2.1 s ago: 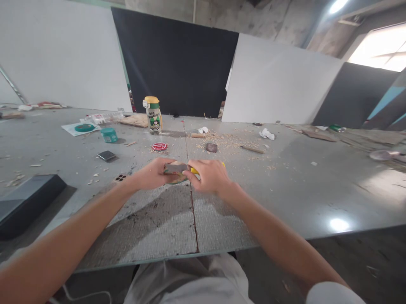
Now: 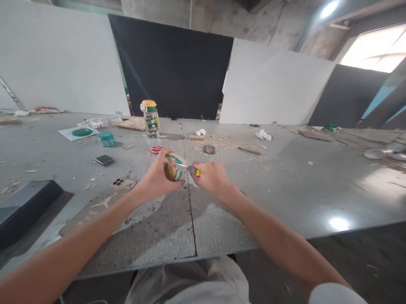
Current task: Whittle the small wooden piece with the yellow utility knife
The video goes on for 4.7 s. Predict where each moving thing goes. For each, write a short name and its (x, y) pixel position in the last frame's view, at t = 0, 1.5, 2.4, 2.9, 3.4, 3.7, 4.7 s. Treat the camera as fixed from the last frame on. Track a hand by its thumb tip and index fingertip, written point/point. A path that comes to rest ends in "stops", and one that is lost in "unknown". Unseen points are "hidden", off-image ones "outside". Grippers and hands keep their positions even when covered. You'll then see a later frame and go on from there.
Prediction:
yellow utility knife: (195, 171) (215, 151) (194, 176) (195, 177) (211, 159) (195, 178) (216, 155)
right hand: (194, 172)/(195, 175) (208, 152)/(213, 155) (189, 179)/(192, 177) (189, 181)/(193, 178) (205, 161)/(207, 162) (188, 182)/(190, 181) (206, 160)/(207, 160)

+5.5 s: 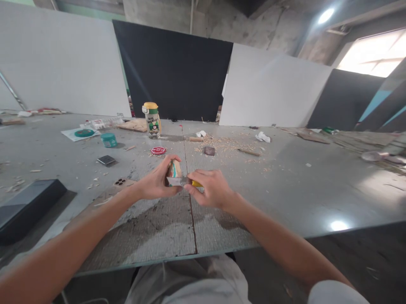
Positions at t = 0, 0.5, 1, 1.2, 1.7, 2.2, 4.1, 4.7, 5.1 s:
yellow utility knife: (192, 182) (193, 180) (202, 169) (194, 180) (200, 172) (196, 173) (191, 178) (221, 150) (190, 179)
left hand: (181, 189)/(181, 164) (177, 187)/(179, 165) (178, 183)/(177, 160) (178, 184)/(177, 161) (177, 187)/(179, 163) (176, 177)/(175, 155) (176, 179)/(179, 159) (172, 185)/(177, 164) (177, 182)/(178, 161)
right hand: (186, 187)/(189, 184) (187, 183)/(191, 179) (197, 171)/(198, 172) (189, 182)/(191, 182) (199, 170)/(201, 168) (191, 176)/(190, 174) (186, 183)/(187, 178) (210, 155)/(212, 152) (187, 183)/(187, 180)

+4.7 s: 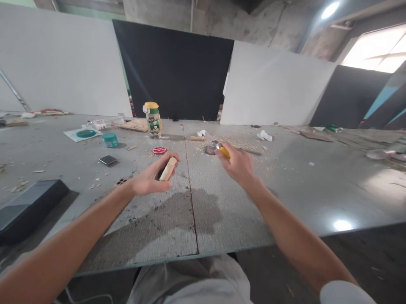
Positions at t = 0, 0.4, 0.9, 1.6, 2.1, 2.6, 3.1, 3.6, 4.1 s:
yellow utility knife: (222, 149) (191, 180) (216, 151) (191, 181) (225, 151) (190, 181) (223, 152) (190, 180) (225, 149)
right hand: (211, 155)/(213, 152) (187, 183)/(188, 180) (208, 158)/(208, 156) (186, 185)/(187, 181) (219, 151)/(218, 150) (184, 186)/(186, 181) (216, 152)/(216, 152) (186, 184)/(186, 180) (214, 154)/(213, 152)

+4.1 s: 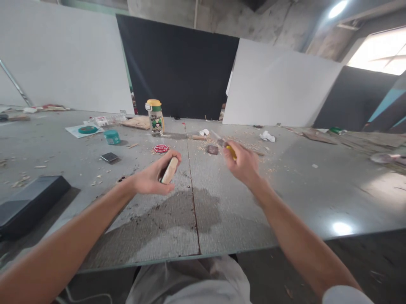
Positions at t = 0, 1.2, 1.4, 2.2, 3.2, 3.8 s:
round wooden piece with teal paint: (169, 171) (169, 171) (171, 170) (176, 175) (169, 169) (176, 172)
yellow utility knife: (228, 149) (228, 151) (213, 160) (192, 186) (191, 173) (187, 182)
left hand: (174, 189)/(179, 167) (174, 188)/(179, 166) (176, 188)/(180, 164) (183, 199)/(188, 175) (179, 182)/(188, 160) (177, 189)/(190, 169)
right hand: (218, 154)/(216, 152) (217, 156)/(216, 154) (210, 164)/(209, 162) (185, 191)/(190, 187) (184, 174)/(184, 174) (181, 186)/(183, 181)

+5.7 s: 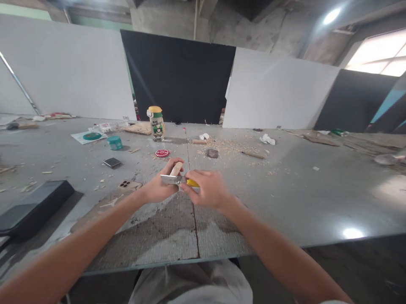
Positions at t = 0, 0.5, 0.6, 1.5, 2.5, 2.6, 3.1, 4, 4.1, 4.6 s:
round wooden piece with teal paint: (175, 171) (173, 166) (171, 170) (172, 167) (170, 165) (170, 165) (165, 163) (168, 164) (165, 163) (170, 165)
yellow utility knife: (188, 182) (191, 173) (195, 169) (188, 178) (188, 178) (188, 178) (225, 151) (189, 175) (225, 146) (188, 177)
left hand: (179, 186)/(185, 168) (176, 184)/(184, 161) (174, 184)/(182, 161) (174, 181)/(178, 159) (174, 178)/(177, 155) (174, 178)/(178, 155) (168, 177)/(173, 155) (171, 179)/(177, 155) stops
right hand: (180, 185)/(185, 182) (183, 177)/(188, 174) (193, 168)/(196, 167) (181, 182)/(188, 181) (179, 181)/(185, 181) (180, 180)/(186, 180) (217, 148)/(218, 152) (189, 171)/(192, 170) (216, 149)/(216, 151) (181, 181)/(187, 180)

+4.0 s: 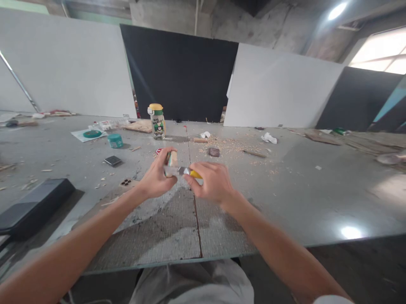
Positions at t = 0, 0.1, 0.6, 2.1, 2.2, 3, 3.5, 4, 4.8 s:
round wooden piece with teal paint: (171, 162) (167, 161) (172, 163) (173, 165) (173, 165) (173, 165) (172, 166) (171, 171) (173, 179)
yellow utility knife: (192, 173) (229, 145) (191, 176) (193, 178) (192, 176) (193, 179) (193, 178) (235, 147) (207, 161)
right hand: (192, 169)/(195, 169) (219, 147)/(219, 150) (183, 180)/(189, 179) (184, 183)/(189, 181) (190, 176)/(194, 174) (185, 181)/(190, 182) (185, 181)/(191, 180) (224, 146)/(224, 151) (202, 164)/(206, 164)

